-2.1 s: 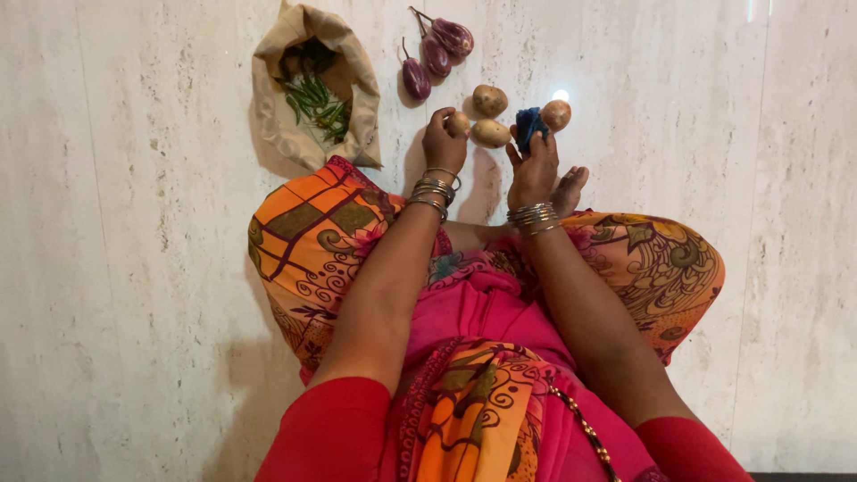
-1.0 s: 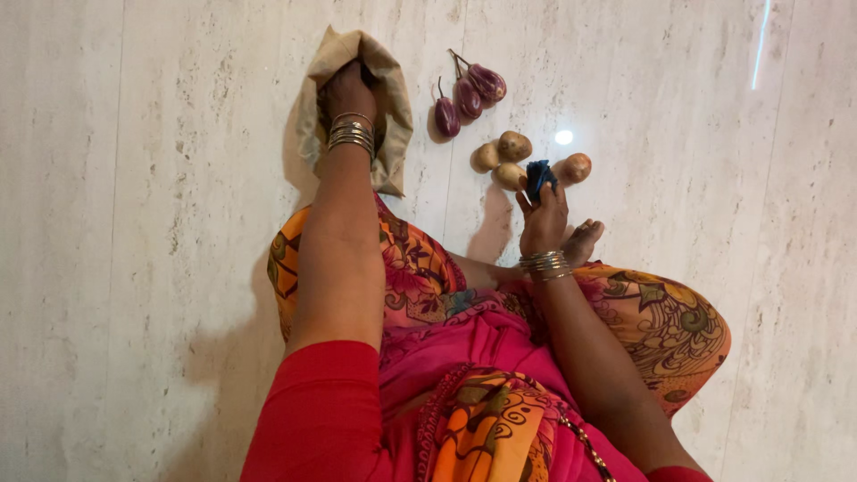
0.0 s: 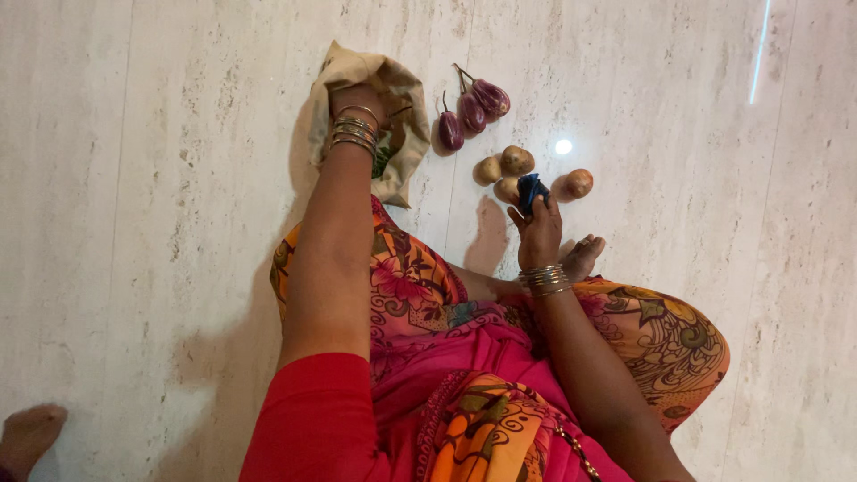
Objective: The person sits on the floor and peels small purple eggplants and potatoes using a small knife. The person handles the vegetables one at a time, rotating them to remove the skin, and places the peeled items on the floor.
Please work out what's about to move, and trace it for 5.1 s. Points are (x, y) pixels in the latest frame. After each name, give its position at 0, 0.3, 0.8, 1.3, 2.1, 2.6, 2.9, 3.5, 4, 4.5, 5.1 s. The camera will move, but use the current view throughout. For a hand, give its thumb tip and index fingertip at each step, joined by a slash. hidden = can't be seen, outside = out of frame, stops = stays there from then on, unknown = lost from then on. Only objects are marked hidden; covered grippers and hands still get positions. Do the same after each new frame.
purple eggplant with long stem: hidden hidden (467, 177) (496, 220) (502, 222) (499, 210) (504, 219) (498, 205) (507, 199) (509, 212) (507, 194)
small dark blue cloth: (530, 191) (532, 189) (518, 198) (517, 223) (523, 217) (515, 235) (529, 219) (512, 225) (525, 226) (531, 220) (508, 230)
left hand: (389, 123)/(363, 98) (383, 149)/(367, 150) (473, 140)/(478, 171) (494, 192)/(507, 208) (499, 194)/(522, 190) (492, 190)/(509, 187) (500, 194)/(522, 199) (502, 180)/(508, 177) (501, 171)/(517, 179) (516, 182)/(523, 189) (501, 176)/(522, 173)
right hand: (540, 197)/(533, 184) (542, 193)/(535, 180) (527, 206)/(520, 185) (522, 235)/(521, 224) (529, 235)/(519, 221) (518, 250)/(510, 240) (530, 224)/(528, 213) (516, 239)/(510, 227) (523, 237)/(520, 223) (534, 228)/(532, 215) (512, 243)/(510, 231)

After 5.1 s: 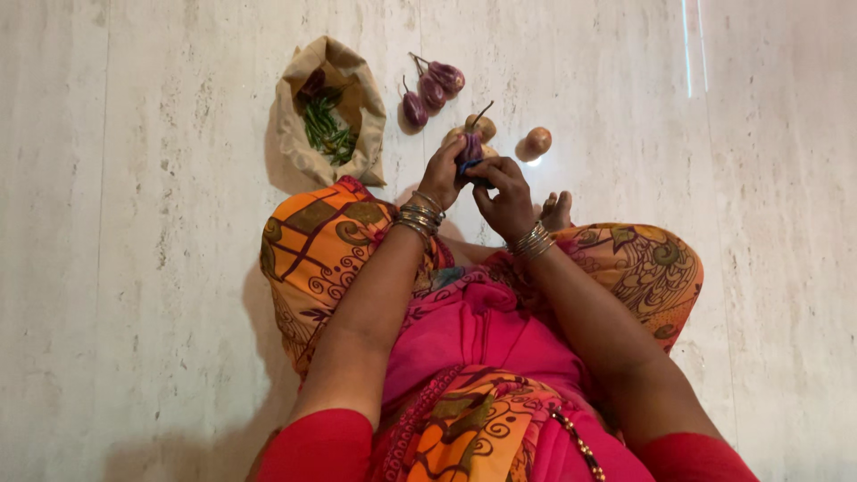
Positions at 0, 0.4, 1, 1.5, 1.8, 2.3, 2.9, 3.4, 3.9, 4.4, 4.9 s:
purple eggplant with long stem: (469, 153) (474, 163) (469, 152) (463, 153) (469, 157) (458, 150) (472, 157) (464, 141) (469, 148) (469, 131) (471, 134)
small dark blue cloth: (470, 169) (488, 151) (473, 165) (470, 162) (482, 153) (467, 154) (493, 148) (471, 157) (480, 144) stops
left hand: (460, 135)/(478, 131) (470, 142)/(483, 138) (458, 133)/(480, 126) (456, 134)/(470, 126) (459, 134)/(479, 131) (452, 127)/(461, 118) (463, 138)/(482, 127) (458, 132)/(464, 117) (461, 128)/(476, 119) (451, 129)/(465, 103) (463, 131)/(467, 109)
right hand: (476, 183)/(471, 168) (493, 165)/(489, 147) (482, 177)/(476, 160) (479, 177)/(472, 161) (488, 166)/(482, 150) (477, 174)/(470, 158) (495, 153)/(489, 134) (483, 168)/(474, 153) (488, 154)/(478, 139) (487, 156)/(479, 140) (488, 160)/(478, 146)

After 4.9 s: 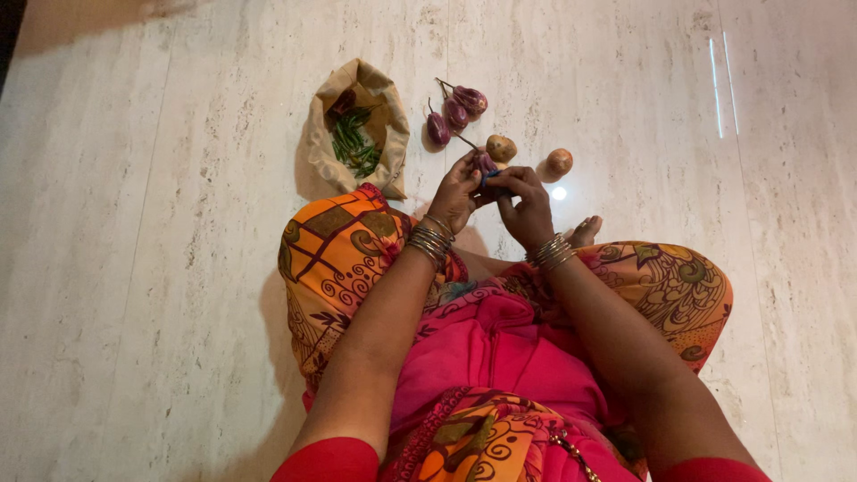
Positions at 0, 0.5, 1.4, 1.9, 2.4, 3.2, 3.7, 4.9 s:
purple eggplant with long stem: (486, 173) (493, 187) (497, 188) (475, 166) (491, 189) (500, 190) (475, 169) (477, 166)
small dark blue cloth: (493, 181) (508, 175) (515, 177) (485, 186) (508, 180) (519, 176) (490, 181) (487, 183)
left hand: (478, 170)/(483, 151) (495, 178)/(499, 167) (491, 182)/(495, 164) (471, 161)/(473, 149) (496, 185)/(495, 175) (498, 192)/(500, 175) (476, 169)/(475, 161) (477, 173)/(480, 156)
right hand: (500, 194)/(491, 181) (512, 182)/(506, 166) (516, 181)/(510, 167) (493, 198)/(483, 183) (511, 186)/(506, 171) (520, 178)/(515, 164) (497, 193)/(491, 174) (495, 194)/(488, 177)

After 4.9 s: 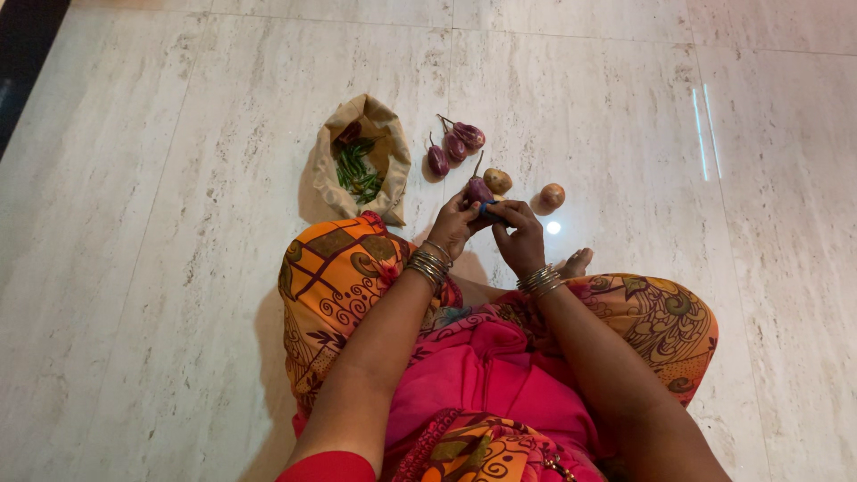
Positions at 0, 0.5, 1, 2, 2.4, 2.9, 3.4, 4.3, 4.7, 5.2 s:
purple eggplant with long stem: (479, 195) (488, 217) (481, 200) (491, 215) (477, 209) (480, 220) (475, 211) (473, 220) (464, 209) (476, 221)
small dark blue cloth: (489, 212) (501, 209) (498, 208) (510, 210) (492, 215) (497, 215) (491, 219) (488, 220) (479, 220) (491, 217)
left hand: (479, 202)/(482, 186) (493, 217)/(489, 198) (486, 208)/(477, 187) (486, 206)/(492, 190) (480, 208)/(481, 194) (487, 219)/(484, 207) (479, 211)/(476, 202) (478, 222)/(477, 208) (466, 211)/(463, 199) (482, 222)/(478, 208)
right hand: (496, 222)/(489, 206) (506, 219)/(501, 202) (505, 217)/(500, 201) (513, 214)/(509, 199) (502, 223)/(493, 209) (504, 222)/(499, 207) (496, 224)/(490, 211) (493, 229)/(488, 214) (488, 228)/(482, 215) (498, 225)/(493, 209)

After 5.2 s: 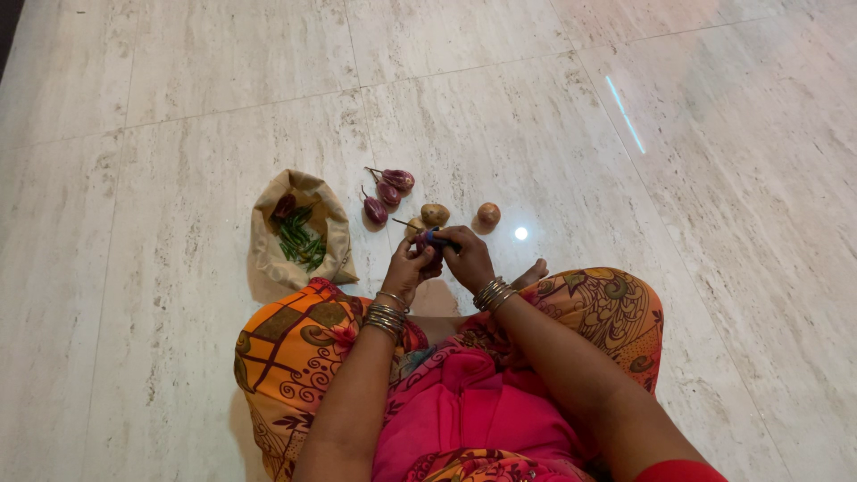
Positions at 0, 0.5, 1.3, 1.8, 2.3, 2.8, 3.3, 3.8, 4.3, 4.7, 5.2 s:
purple eggplant with long stem: (427, 246) (413, 240) (412, 243) (429, 256) (408, 244) (430, 248) (403, 245) (420, 252) (425, 254) (417, 247) (433, 257)
small dark blue cloth: (438, 240) (426, 246) (427, 246) (438, 245) (423, 248) (444, 239) (421, 250) (433, 247) (438, 244) (429, 248) (445, 241)
left hand: (431, 246)/(427, 234) (415, 238)/(409, 231) (414, 242)/(409, 236) (430, 254)/(426, 245) (411, 242)/(406, 237) (425, 246)/(426, 235) (407, 240)/(401, 235) (423, 245)/(419, 241) (422, 250)/(421, 238) (418, 245)/(418, 237) (435, 258)/(437, 244)
right hand: (446, 246)/(437, 233) (438, 254)/(426, 241) (436, 255)/(426, 242) (444, 250)/(437, 235) (436, 260)/(423, 245) (450, 245)/(442, 229) (433, 259)/(423, 243) (441, 257)/(430, 242) (444, 250)/(436, 235) (438, 257)/(429, 241) (451, 246)/(442, 231)

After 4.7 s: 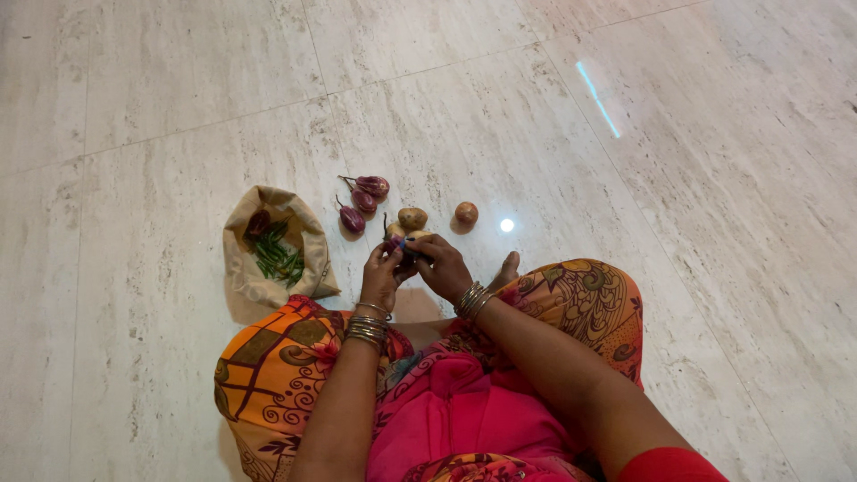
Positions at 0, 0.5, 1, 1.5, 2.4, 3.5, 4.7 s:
purple eggplant with long stem: (398, 250) (415, 259) (393, 247) (416, 262) (412, 264) (405, 265) (389, 258)
small dark blue cloth: (408, 250) (424, 243) (406, 253) (427, 243) (413, 248) (412, 251) (398, 261)
left hand: (399, 248)/(398, 240) (416, 260)/(418, 246) (393, 247)/(391, 235) (418, 260)/(419, 249) (419, 258)/(420, 256) (396, 242)/(407, 249) (367, 238)/(384, 245)
right hand: (419, 259)/(408, 243) (431, 247)/(421, 233) (416, 263)/(405, 250) (432, 246)/(424, 232) (423, 254)/(415, 239) (419, 258)/(409, 245) (408, 270)/(397, 256)

